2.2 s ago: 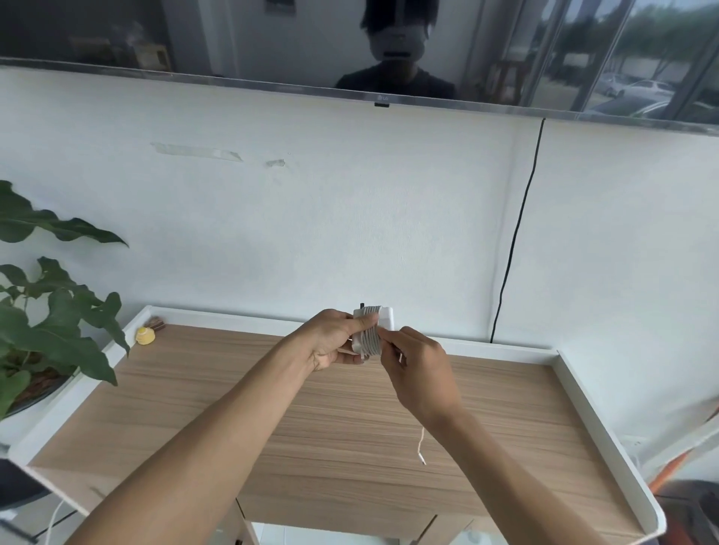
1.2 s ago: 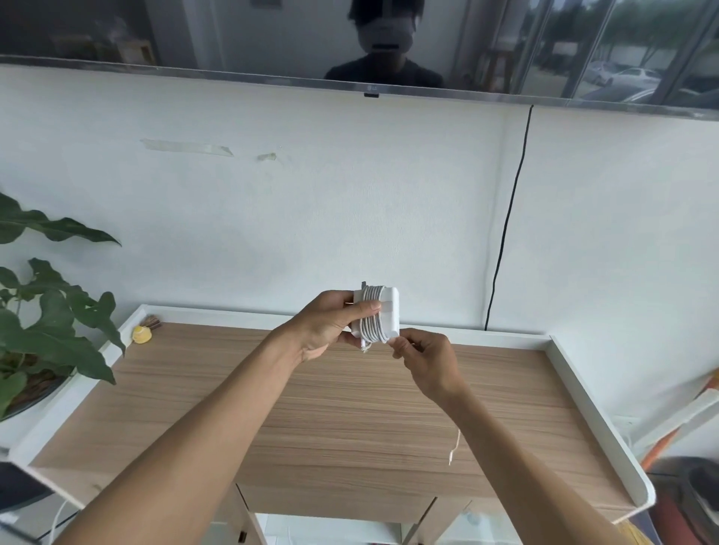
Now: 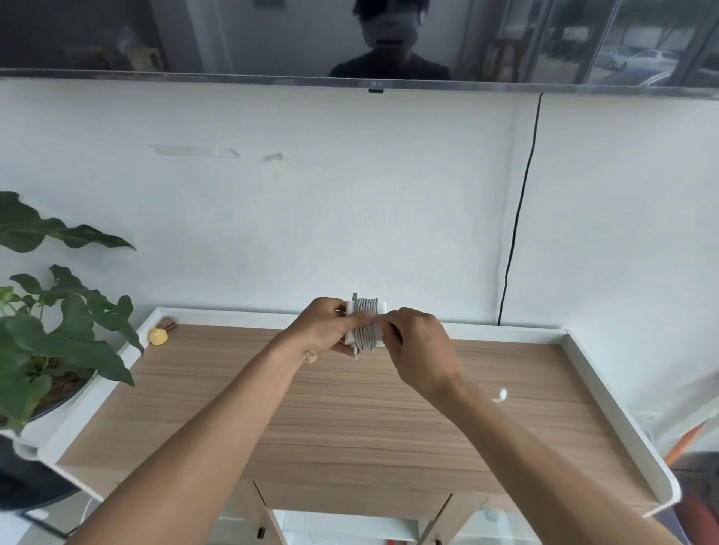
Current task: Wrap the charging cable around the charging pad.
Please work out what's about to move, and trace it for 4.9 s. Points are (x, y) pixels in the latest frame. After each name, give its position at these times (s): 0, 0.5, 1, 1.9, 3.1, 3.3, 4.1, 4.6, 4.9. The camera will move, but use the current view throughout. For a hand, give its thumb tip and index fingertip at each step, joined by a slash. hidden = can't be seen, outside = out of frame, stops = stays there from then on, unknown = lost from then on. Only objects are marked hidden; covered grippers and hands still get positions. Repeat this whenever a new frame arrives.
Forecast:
large white charger with wrapped cable: (365, 324) (384, 330) (388, 331) (380, 323) (376, 353) (378, 348) stops
left hand: (375, 314)/(369, 324) (397, 324)/(385, 327) (398, 327)/(395, 330) (391, 318)/(389, 324) (389, 358)/(385, 348) (395, 350)/(391, 346) (394, 336)/(389, 341) (395, 328)/(392, 339) (396, 332)/(385, 336)
right hand: (387, 322)/(388, 339) (399, 353)/(395, 345) (407, 350)/(398, 339) (401, 351)/(399, 353) (398, 329)/(401, 345) (409, 331)/(408, 345) (402, 348)/(398, 357) (412, 336)/(406, 344) (410, 341)/(404, 345)

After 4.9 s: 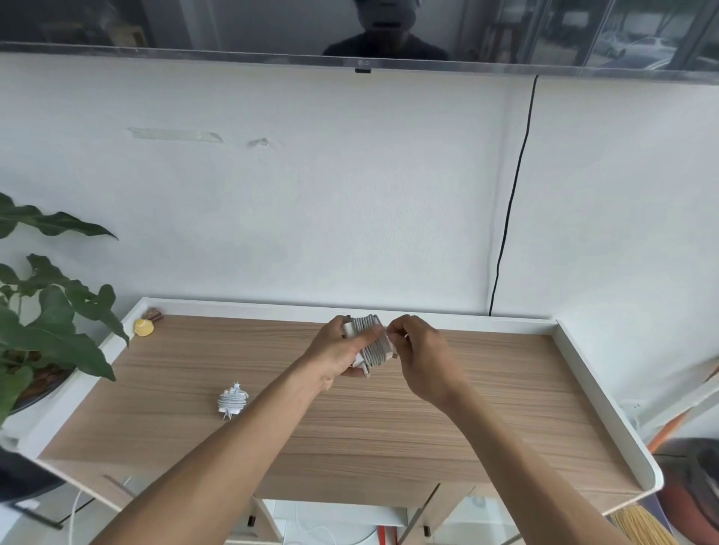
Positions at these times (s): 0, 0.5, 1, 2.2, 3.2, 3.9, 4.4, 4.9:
large white charger with wrapped cable: (370, 342) (371, 345) (385, 349) (372, 349) (376, 350) (378, 355) (375, 356) (374, 365)
left hand: (383, 325)/(372, 328) (376, 310)/(385, 339) (390, 328)/(388, 331) (374, 327)/(369, 330) (372, 327)/(370, 331) (382, 334)/(377, 336) (377, 334)/(372, 338) (373, 342)/(368, 338)
right hand: (397, 334)/(390, 337) (387, 340)/(380, 334) (410, 343)/(391, 331) (386, 334)/(380, 329) (392, 335)/(389, 321) (400, 338)/(388, 339) (391, 348)/(385, 342) (390, 357)/(387, 353)

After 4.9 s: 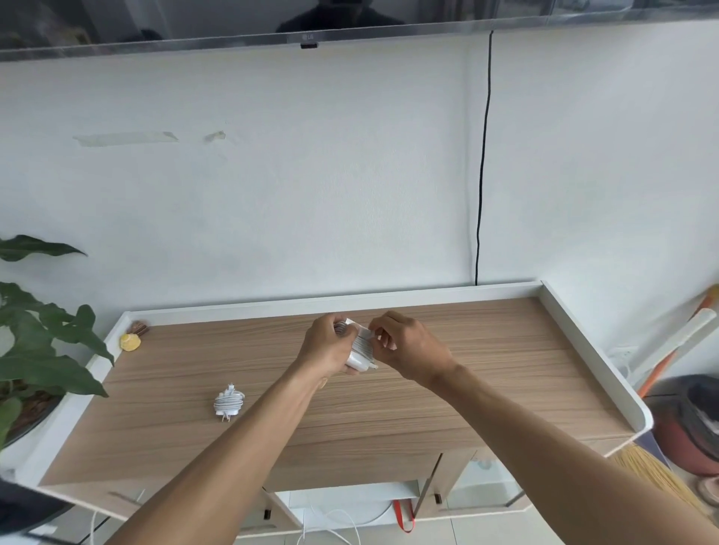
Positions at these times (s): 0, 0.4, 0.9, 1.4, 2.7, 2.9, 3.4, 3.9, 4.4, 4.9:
large white charger with wrapped cable: (361, 348) (352, 361) (353, 364) (352, 367) (351, 354) (353, 348) (346, 337) (352, 348) (352, 346) (363, 349)
left hand: (357, 326)/(352, 323) (348, 339)/(342, 338) (350, 342)/(346, 343) (353, 343)/(350, 344) (347, 335)/(347, 342) (349, 329)/(347, 332) (338, 317)/(348, 324) (342, 330)/(349, 335) (333, 326)/(354, 337) (360, 381)/(347, 324)
right hand: (374, 338)/(371, 335) (365, 349)/(363, 347) (362, 349)/(363, 348) (364, 358)/(366, 362) (360, 340)/(357, 336) (361, 330)/(359, 332) (355, 322)/(354, 311) (351, 362)/(358, 337) (355, 368)/(358, 320) (368, 367)/(365, 323)

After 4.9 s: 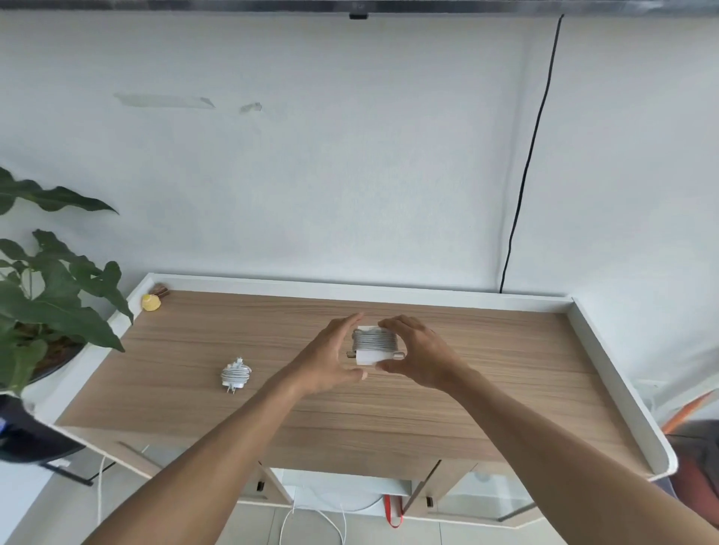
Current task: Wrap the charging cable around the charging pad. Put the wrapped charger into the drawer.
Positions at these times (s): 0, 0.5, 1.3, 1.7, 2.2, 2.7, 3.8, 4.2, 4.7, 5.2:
large white charger with wrapped cable: (374, 344) (346, 364) (273, 378) (273, 385) stops
white drawer with wooden front: (348, 462) (348, 462) (348, 462) (348, 462) (348, 462) (348, 462) (344, 474) (341, 480) (340, 481) (339, 503)
left hand: (367, 376)/(362, 316) (346, 389)/(331, 346) (270, 398)/(263, 367) (268, 406)/(261, 373) (281, 414)/(273, 412) (352, 524)/(347, 525) (290, 468)/(320, 472) (289, 471)/(318, 479) (289, 506)/(247, 483) outside
right hand: (378, 362)/(380, 318) (359, 377)/(346, 337) (286, 386)/(274, 361) (286, 399)/(279, 359) (314, 404)/(313, 408) (386, 506)/(383, 516) (348, 472)/(354, 431) (356, 500)/(359, 448) (360, 516)/(358, 472) outside

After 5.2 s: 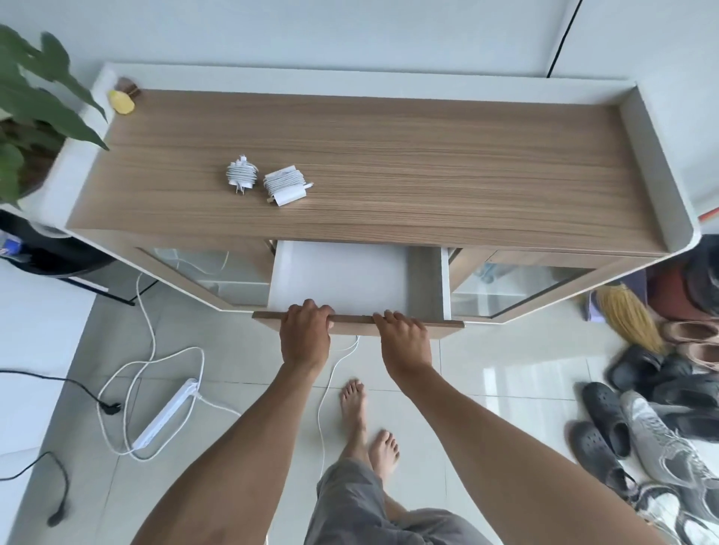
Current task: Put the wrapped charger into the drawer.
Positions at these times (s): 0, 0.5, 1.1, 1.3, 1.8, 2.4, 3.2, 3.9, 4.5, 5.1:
large white charger with wrapped cable: (286, 185) (286, 185) (286, 185) (286, 185) (286, 185) (282, 181) (311, 179) (385, 305) (373, 295) (375, 298)
small white charger with wrapped cable: (242, 174) (242, 174) (242, 174) (242, 174) (242, 174) (248, 168) (253, 172) (336, 300) stops
white drawer with wooden front: (358, 297) (360, 308) (356, 320) stops
left hand: (322, 319)/(330, 313) (322, 350)/(328, 345) (317, 295)/(312, 297) (278, 245)/(275, 243) (241, 180)/(210, 146) (258, 179)/(242, 147) (259, 188)/(248, 159) (340, 313)/(334, 289) (341, 308)/(337, 284) (349, 310)/(333, 276)
right hand: (398, 352)/(381, 331) (403, 359)/(379, 346) (350, 284)/(351, 287) (324, 229)/(322, 231) (281, 181)/(293, 141) (268, 190)/(291, 152) (304, 194)/(319, 166) (372, 325)/(392, 299) (366, 312)/(383, 289) (374, 327)/(393, 286)

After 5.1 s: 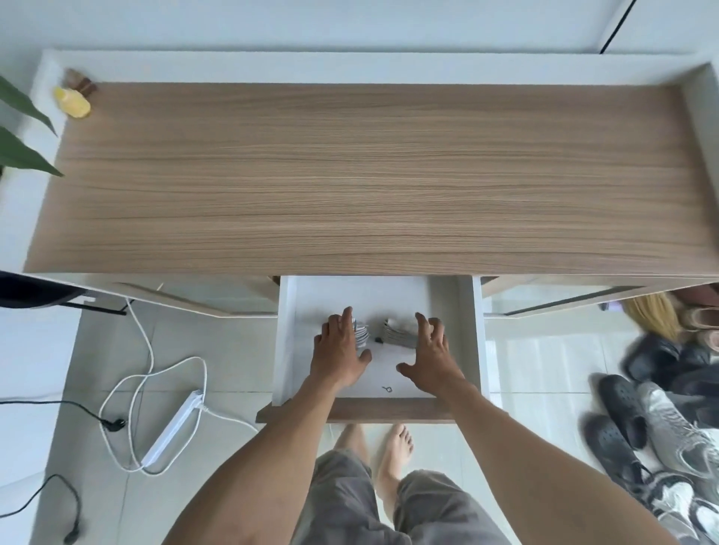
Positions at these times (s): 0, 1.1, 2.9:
large white charger with wrapped cable: (399, 334) (405, 352) hidden
white drawer with wooden front: (380, 360) (381, 355) (373, 279)
left hand: (369, 349)/(348, 308) (319, 407)/(330, 416) (315, 241)/(251, 245)
right hand: (399, 367)/(418, 317) (448, 414)/(446, 407) (446, 233)/(479, 254)

